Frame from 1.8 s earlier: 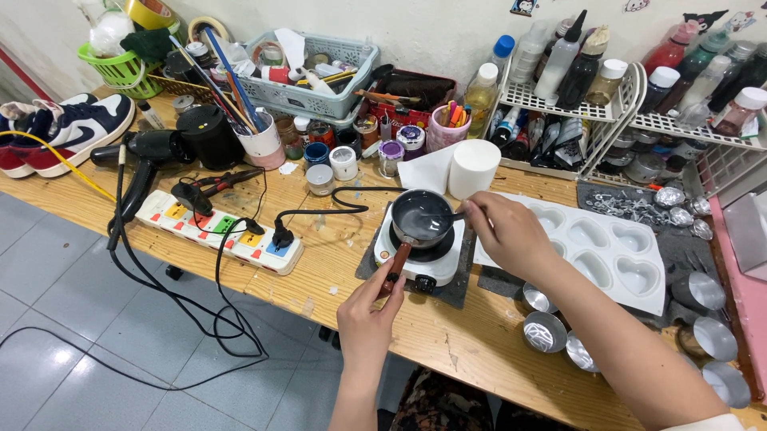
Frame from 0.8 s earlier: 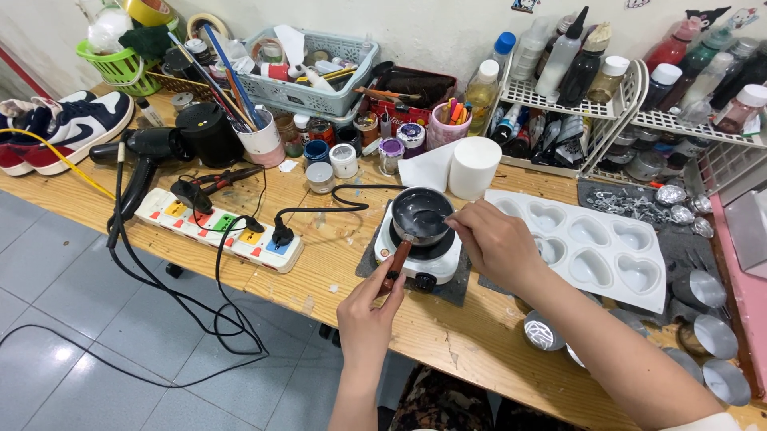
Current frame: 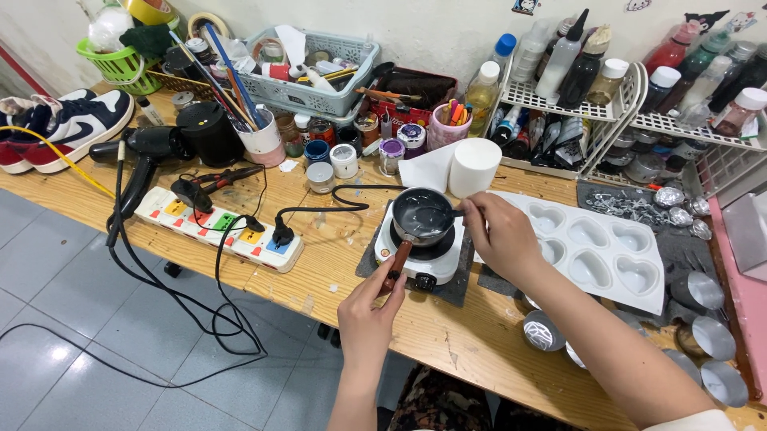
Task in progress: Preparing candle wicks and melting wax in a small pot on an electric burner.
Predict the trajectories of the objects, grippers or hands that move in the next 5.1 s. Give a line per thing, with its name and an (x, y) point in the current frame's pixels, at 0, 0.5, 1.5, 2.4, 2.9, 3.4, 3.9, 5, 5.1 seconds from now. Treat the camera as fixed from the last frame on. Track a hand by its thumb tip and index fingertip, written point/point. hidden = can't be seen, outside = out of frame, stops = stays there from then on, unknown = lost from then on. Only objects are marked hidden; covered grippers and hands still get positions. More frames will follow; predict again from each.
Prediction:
metal spoon: (453, 214) (452, 208) (460, 203) (447, 220) (456, 211) (462, 202) (457, 210) (454, 194) (454, 200)
right hand: (463, 208)/(465, 210) (461, 207)/(464, 202) (496, 186)/(480, 196) (456, 223)/(459, 219) (470, 199)/(466, 204) (496, 185)/(483, 194) (470, 202)/(471, 200) (476, 195)/(475, 194) (469, 201)/(470, 199)

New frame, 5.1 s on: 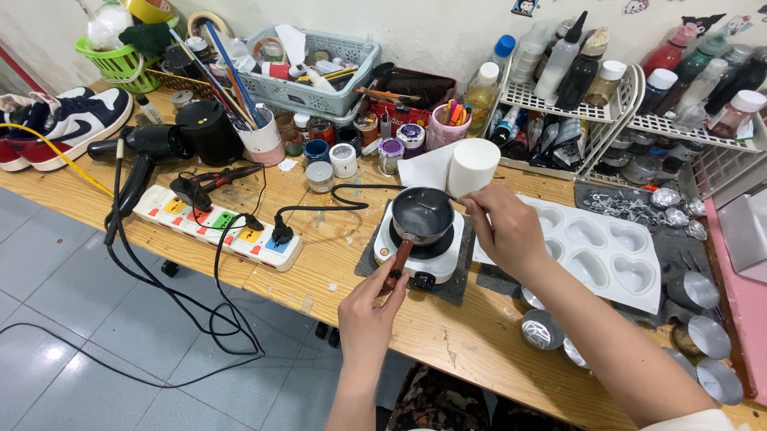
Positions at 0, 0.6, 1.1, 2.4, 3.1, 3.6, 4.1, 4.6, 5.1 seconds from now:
right hand: (469, 201)/(470, 199) (499, 180)/(484, 191) (475, 201)/(474, 198) (484, 190)/(476, 195) (493, 186)/(477, 198) (488, 184)/(481, 185) (469, 197)/(461, 206) (491, 185)/(475, 197) (479, 199)/(475, 198)

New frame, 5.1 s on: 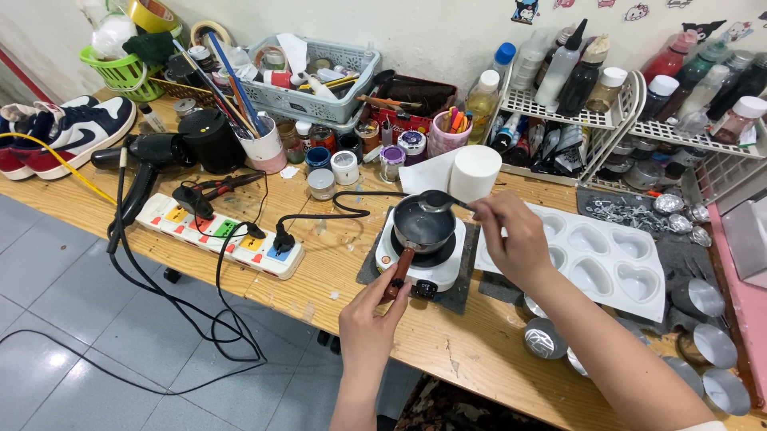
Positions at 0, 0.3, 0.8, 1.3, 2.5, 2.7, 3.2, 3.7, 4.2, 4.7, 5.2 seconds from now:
metal spoon: (459, 204) (455, 220) (460, 219) (461, 207) (459, 215) (462, 213) (455, 221) (461, 218) (451, 205) (460, 221) (462, 206)
right hand: (481, 206)/(477, 205) (464, 219)/(465, 217) (481, 200)/(467, 212) (489, 198)/(479, 203) (491, 197)/(476, 208) (488, 199)/(477, 206) (461, 225)/(464, 220) (488, 197)/(475, 208) (478, 207)/(473, 207) (478, 201)/(467, 213) (499, 192)/(484, 201)

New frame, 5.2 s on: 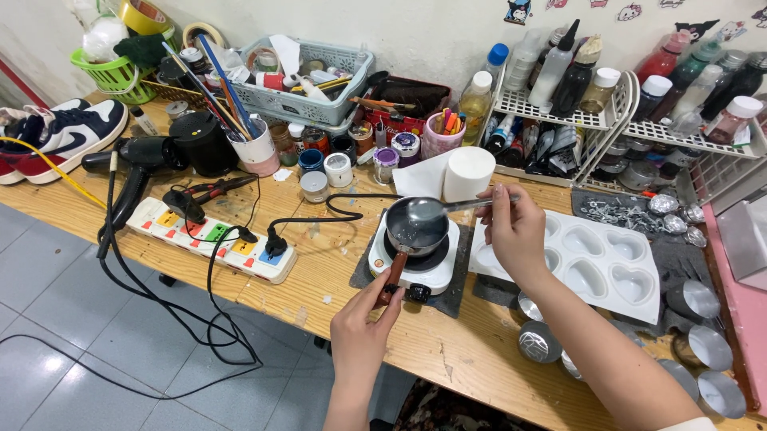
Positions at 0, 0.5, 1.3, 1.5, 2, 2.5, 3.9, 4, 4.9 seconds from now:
metal spoon: (459, 205) (447, 218) (459, 206) (454, 204) (430, 240) (441, 240) (459, 220) stops
right hand: (496, 190)/(481, 199) (455, 220)/(456, 218) (493, 196)/(480, 201) (482, 205)/(476, 205) (446, 270)/(438, 257) (456, 269)/(451, 255) (483, 207)/(473, 213) (482, 211)/(474, 213) (482, 198)/(468, 209)

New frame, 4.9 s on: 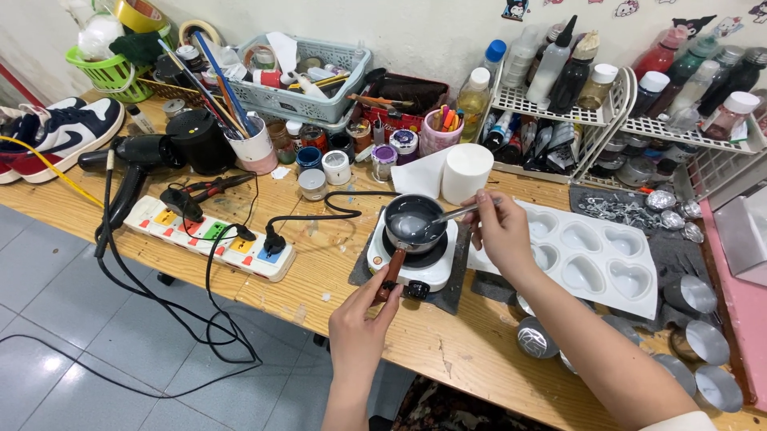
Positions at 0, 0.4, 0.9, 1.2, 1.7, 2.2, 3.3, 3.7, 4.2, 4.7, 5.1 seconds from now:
metal spoon: (454, 214) (449, 197) (449, 220) (455, 214) (449, 202) (449, 220) (438, 221) (451, 229) (458, 219) stops
right hand: (480, 195)/(466, 206) (477, 199)/(472, 197) (463, 207)/(456, 211) (481, 193)/(467, 203) (469, 206)/(466, 206) (461, 213)/(456, 215) (448, 248)/(445, 234) (468, 221)/(460, 223) (482, 226)/(475, 222) (455, 237)/(454, 231) (475, 213)/(463, 218)

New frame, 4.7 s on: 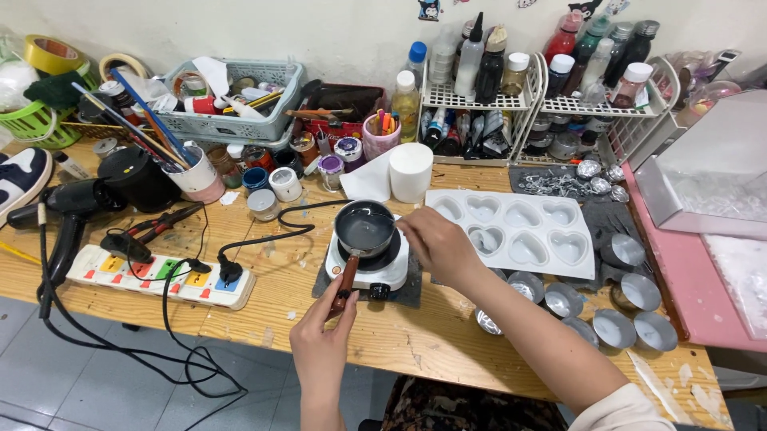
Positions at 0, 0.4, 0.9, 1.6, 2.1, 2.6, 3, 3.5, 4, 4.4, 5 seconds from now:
metal spoon: (395, 220) (400, 218) (378, 239) (397, 218) (392, 198) (395, 224) (398, 209) (387, 218) (397, 223) (396, 201) (396, 221)
right hand: (401, 233)/(400, 227) (417, 206)/(408, 213) (387, 246)/(386, 238) (404, 204)/(403, 207) (413, 194)/(411, 195) (406, 207)/(402, 213) (425, 187)/(413, 198) (390, 223)/(394, 218) (410, 204)/(404, 215) (415, 194)/(411, 195) (413, 202)/(404, 212)

